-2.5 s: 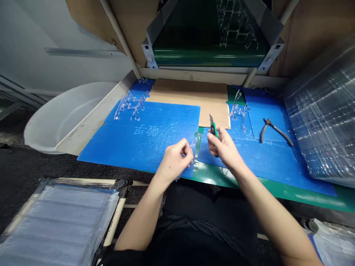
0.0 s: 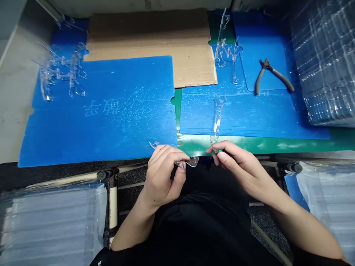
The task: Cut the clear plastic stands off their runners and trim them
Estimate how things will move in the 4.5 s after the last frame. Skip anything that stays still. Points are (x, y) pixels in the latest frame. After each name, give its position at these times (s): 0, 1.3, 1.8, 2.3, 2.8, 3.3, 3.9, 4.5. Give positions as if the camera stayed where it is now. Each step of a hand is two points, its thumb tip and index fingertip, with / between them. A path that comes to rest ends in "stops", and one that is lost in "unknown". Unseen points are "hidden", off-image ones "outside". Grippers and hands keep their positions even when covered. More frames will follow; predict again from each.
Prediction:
green utility knife: (218, 152) (212, 157) (351, 254) outside (215, 174) (201, 178) (207, 182) hidden
clear plastic stand: (181, 160) (183, 168) (224, 192) (271, 220) (203, 176) (196, 179) (199, 182) (203, 183)
left hand: (182, 164)/(190, 162) (185, 171)/(189, 176) unknown
right hand: (216, 154)/(209, 155) (200, 160)/(194, 147) unknown

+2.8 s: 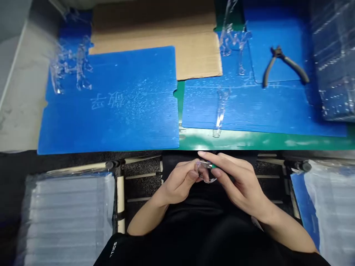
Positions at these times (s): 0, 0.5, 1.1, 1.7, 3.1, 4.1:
green utility knife: (212, 168) (198, 171) (203, 175) hidden (235, 163) (250, 171)
clear plastic stand: (202, 170) (194, 172) (198, 174) (201, 176) (184, 143) (198, 138)
left hand: (197, 175)/(207, 183) (188, 173)/(193, 181) (191, 174)/(196, 182) (197, 178)/(201, 185) (177, 124)/(174, 114) (196, 126)/(195, 115)
right hand: (213, 170)/(200, 153) (204, 175)/(187, 154) (207, 178)/(191, 157) (211, 167)/(198, 149) (215, 156)/(207, 159) (224, 163)/(218, 165)

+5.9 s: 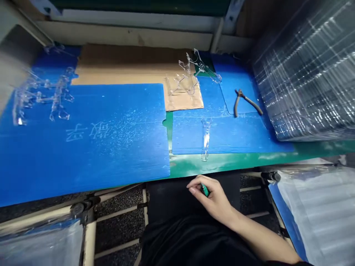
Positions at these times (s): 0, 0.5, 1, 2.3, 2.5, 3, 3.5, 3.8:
green utility knife: (204, 190) (250, 182) (243, 169) (215, 200) (216, 201) (225, 183) (215, 208) (216, 205)
clear plastic stand: (206, 140) (204, 142) (211, 160) (192, 202) (193, 203) (199, 209) (201, 204) (201, 204)
right hand: (189, 189)/(188, 190) (250, 168)/(237, 171) (244, 168)/(235, 169) (221, 203)/(204, 189) (224, 204)/(205, 192) (223, 192)/(212, 176) (221, 214)/(209, 192) (221, 211)/(209, 187)

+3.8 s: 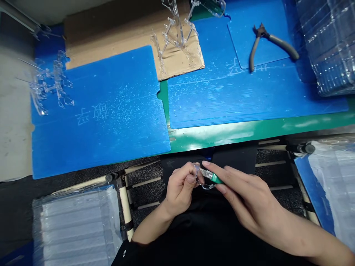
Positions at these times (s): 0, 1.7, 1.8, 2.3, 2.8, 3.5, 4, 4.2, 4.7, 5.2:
green utility knife: (214, 177) (139, 154) (114, 173) (77, 189) (102, 170) (178, 163) (176, 177) (179, 179) (190, 180) (206, 176)
clear plastic stand: (201, 177) (37, 216) (28, 220) (9, 211) (21, 199) (143, 173) (156, 176) (158, 178) (167, 180) (193, 193)
left hand: (193, 178)/(202, 185) (23, 204)/(11, 211) (6, 205)/(6, 206) outside (10, 184)/outside (150, 178)/(156, 170) (163, 178)/(165, 174) (164, 182)/(166, 177) (175, 185)/(173, 180) (199, 199)/(198, 198)
right hand: (220, 184)/(204, 159) (127, 175)/(141, 165) (99, 189)/(110, 173) (53, 217)/(70, 210) (74, 197)/(93, 190) (176, 169)/(167, 166) (182, 181)/(164, 163) (184, 184)/(164, 165) (200, 182)/(176, 171) (222, 183)/(205, 165)

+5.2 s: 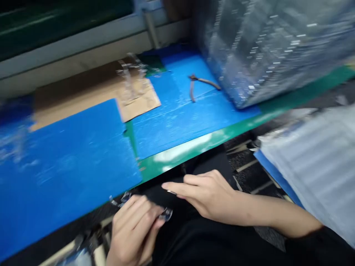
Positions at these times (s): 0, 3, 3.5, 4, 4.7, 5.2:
grey-handled cutting pliers: (199, 84) (199, 84) (199, 86) (186, 116) (150, 191) (152, 189)
green utility knife: (172, 193) hidden (175, 75) stops
clear plastic stand: hidden hidden outside (36, 187) (106, 177) (112, 176)
clear plastic stand: hidden hidden (25, 77) (131, 131) (170, 141) (175, 142)
clear plastic runner: hidden hidden (34, 106) (123, 152) (156, 159) (160, 162)
left hand: (163, 216)/(165, 216) (142, 82)/(130, 79) (29, 112)/(34, 98) (69, 171)/(90, 156) (106, 172)/(126, 162) (109, 172)/(128, 163)
right hand: (181, 194)/(167, 184) (167, 75)/(171, 68) (197, 95)/(201, 87) unknown

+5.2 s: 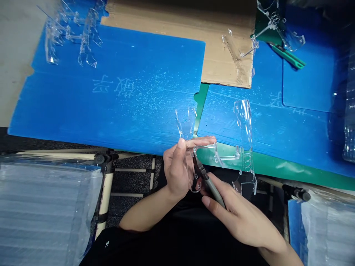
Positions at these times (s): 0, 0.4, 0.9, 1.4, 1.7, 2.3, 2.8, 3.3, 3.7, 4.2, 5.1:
grey-handled cutting pliers: (206, 182) (211, 176) (240, 183) (267, 203) (256, 198) (245, 187) (231, 183) (228, 184) (231, 185) (233, 185) (260, 171)
clear plastic stand: (190, 149) (196, 146) (189, 97) (180, 107) stops
clear plastic stand: (246, 144) (254, 142) (256, 135) (245, 129) (239, 126) (271, 104) (219, 148) (219, 149) (222, 154) (225, 155) (243, 141)
clear plastic runner: (220, 155) (224, 146) (240, 124) (227, 125) (219, 126) (282, 133) (245, 159) (246, 159) (248, 162) (250, 161) (259, 142)
left hand: (180, 137)/(208, 144) (188, 128)/(213, 125) (181, 95)/(171, 93) unknown
right hand: (201, 198)/(195, 193) (202, 185)/(202, 190) (228, 197)/(222, 195) (256, 216)/(242, 213) (245, 210)/(234, 207) (233, 198)/(223, 190) (222, 194)/(224, 197) (221, 195)/(221, 196) (222, 195)/(220, 196) (225, 193)/(221, 195) (246, 182)/(241, 185)

